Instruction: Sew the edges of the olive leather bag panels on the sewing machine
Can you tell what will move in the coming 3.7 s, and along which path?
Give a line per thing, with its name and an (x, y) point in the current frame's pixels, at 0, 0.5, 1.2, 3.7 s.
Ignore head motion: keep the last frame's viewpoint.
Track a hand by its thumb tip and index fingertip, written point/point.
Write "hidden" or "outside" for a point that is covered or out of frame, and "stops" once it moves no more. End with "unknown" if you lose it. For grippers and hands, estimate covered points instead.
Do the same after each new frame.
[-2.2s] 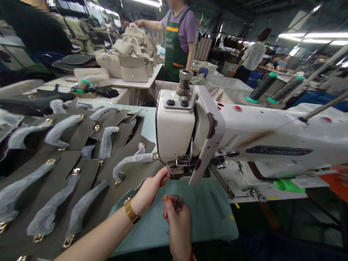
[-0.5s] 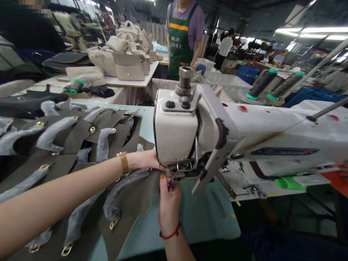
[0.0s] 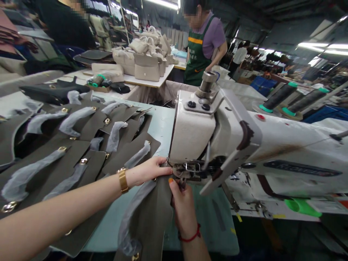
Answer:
olive leather bag panel with wrapped handle: (150, 217) (160, 211) (160, 227) (159, 191)
small metal thread snips: (181, 184) (184, 196) (183, 225) hidden
left hand: (175, 172)/(174, 173) (154, 175)/(156, 164) (167, 203)/(171, 193) unknown
right hand: (170, 179)/(166, 182) (172, 196)/(176, 203) (173, 214)/(167, 224) (179, 176)/(175, 183)

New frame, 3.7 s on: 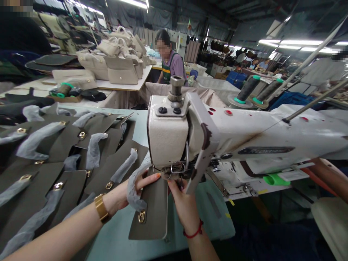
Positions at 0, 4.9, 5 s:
olive leather bag panel with wrapped handle: (152, 197) (143, 184) (147, 190)
right hand: (170, 178)/(167, 185) (156, 184)/(156, 198) (159, 187)/(159, 197)

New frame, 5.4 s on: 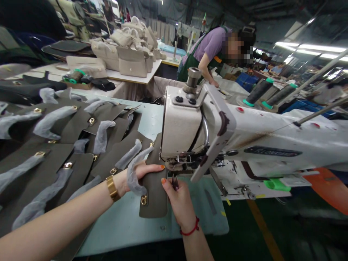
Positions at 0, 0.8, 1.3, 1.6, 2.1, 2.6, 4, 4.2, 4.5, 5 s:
olive leather bag panel with wrapped handle: (155, 181) (156, 178) (157, 178) (156, 179) (160, 179) (162, 181) (157, 172) stops
small metal thread snips: (175, 183) (175, 181) (175, 181) (176, 185) (189, 180) (190, 178) (179, 179) (179, 185) (179, 191) hidden
left hand: (162, 167)/(167, 169) (164, 162)/(168, 162) (163, 163)/(166, 163) (162, 168)/(164, 165) (167, 172)/(164, 162) (169, 172)/(165, 163) unknown
right hand: (164, 180)/(164, 191) (165, 177)/(162, 186) (166, 177)/(163, 186) (168, 181)/(164, 189) (179, 178)/(184, 192) (179, 176)/(184, 189) (168, 173)/(168, 182) (169, 176)/(170, 186) (167, 184)/(167, 198) (174, 185)/(165, 201)

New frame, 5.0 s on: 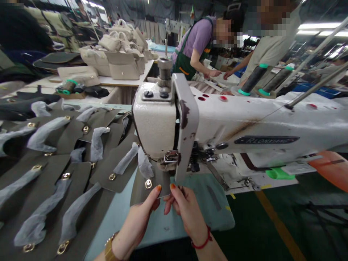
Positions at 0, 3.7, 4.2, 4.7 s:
olive leather bag panel with wrapped handle: (152, 173) (136, 151) (132, 156) (123, 182)
right hand: (171, 185)/(164, 201) (157, 169)/(150, 180) (158, 170)/(152, 181) (164, 171)/(161, 172)

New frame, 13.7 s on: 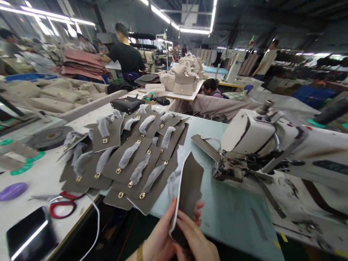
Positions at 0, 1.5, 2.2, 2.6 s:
olive leather bag panel with wrapped handle: (207, 148) (214, 150) stops
left hand: (178, 202)/(194, 200) (218, 161)/(213, 156) (215, 169)/(215, 171) (216, 167)/(216, 169)
right hand: (178, 243)/(175, 217) (219, 172)/(216, 185) stops

